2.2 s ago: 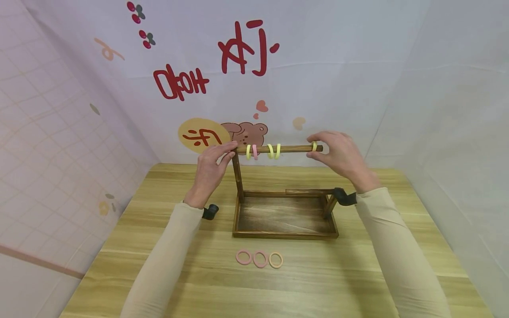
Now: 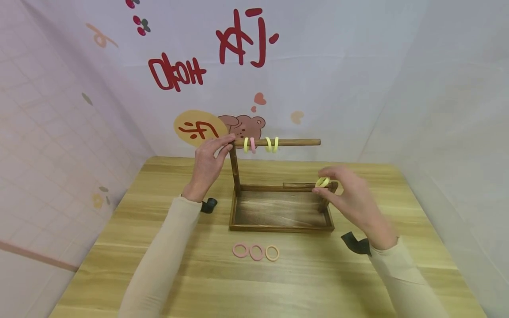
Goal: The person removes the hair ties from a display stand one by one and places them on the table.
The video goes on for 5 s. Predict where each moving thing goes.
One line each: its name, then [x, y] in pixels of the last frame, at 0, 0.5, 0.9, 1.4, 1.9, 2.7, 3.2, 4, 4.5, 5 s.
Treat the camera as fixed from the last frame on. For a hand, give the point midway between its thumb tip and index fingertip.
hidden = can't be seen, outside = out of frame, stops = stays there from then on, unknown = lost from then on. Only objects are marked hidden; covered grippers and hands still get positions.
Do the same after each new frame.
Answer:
yellow hair tie: [322, 183] [308, 216] [299, 235] [295, 245] [292, 250] [290, 253] stops
right hand: [319, 185] [302, 217] [295, 236] [291, 248] [287, 253] [286, 258] [286, 253] [292, 203] [291, 168] [284, 149]

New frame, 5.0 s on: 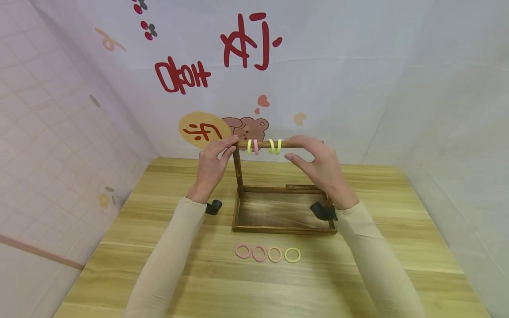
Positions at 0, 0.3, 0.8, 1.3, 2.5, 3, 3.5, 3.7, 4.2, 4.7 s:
yellow hair tie: [279, 147] [279, 147] [279, 147] [279, 147] [283, 146] [286, 146] [288, 144] [289, 145] stops

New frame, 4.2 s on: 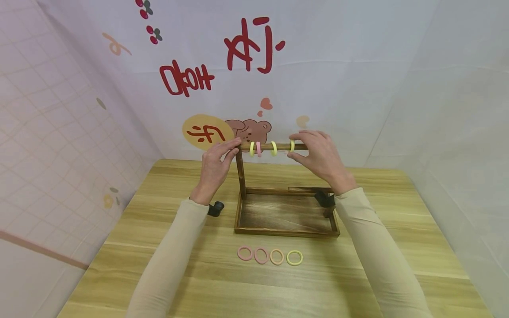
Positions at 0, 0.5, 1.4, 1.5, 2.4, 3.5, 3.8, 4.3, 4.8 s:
yellow hair tie: [293, 147] [296, 147] [303, 146] [304, 146] [312, 147] [320, 145] [322, 145] [327, 145] [331, 146]

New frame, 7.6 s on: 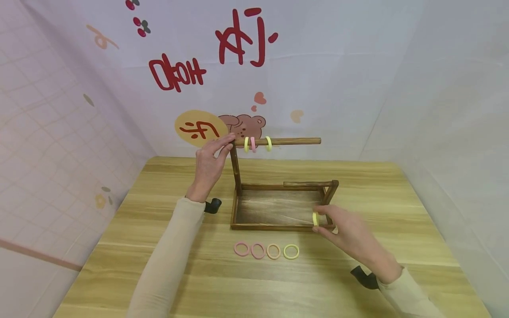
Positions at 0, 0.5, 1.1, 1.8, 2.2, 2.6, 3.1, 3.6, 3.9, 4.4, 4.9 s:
yellow hair tie: [316, 219] [311, 232] [307, 242] [308, 248] [308, 250] stops
right hand: [316, 221] [311, 235] [305, 245] [305, 251] [305, 254] [305, 256] [306, 254] [305, 228] [304, 210] [293, 179] [282, 159]

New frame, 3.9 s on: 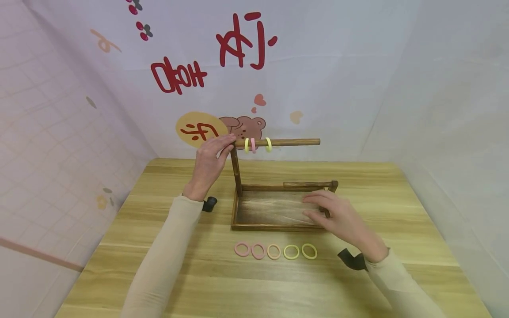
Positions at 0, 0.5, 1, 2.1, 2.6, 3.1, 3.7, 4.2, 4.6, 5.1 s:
right hand: [304, 210] [293, 179] [282, 159] [269, 147] [267, 147] [266, 147] [266, 146] [267, 145] stops

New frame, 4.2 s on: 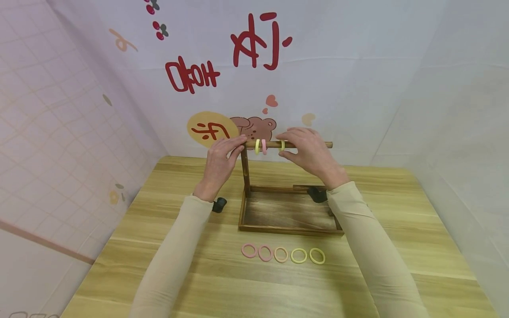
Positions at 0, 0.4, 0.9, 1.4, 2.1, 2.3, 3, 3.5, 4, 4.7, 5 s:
yellow hair tie: [283, 146] [284, 146] [286, 146] [290, 145] [297, 145] [298, 145] [304, 145] [308, 146] [312, 146] [316, 146] [317, 146]
right hand: [279, 147] [280, 146] [282, 146] [287, 145] [294, 146] [295, 146] [301, 146] [304, 146] [308, 146] [312, 146] [314, 145]

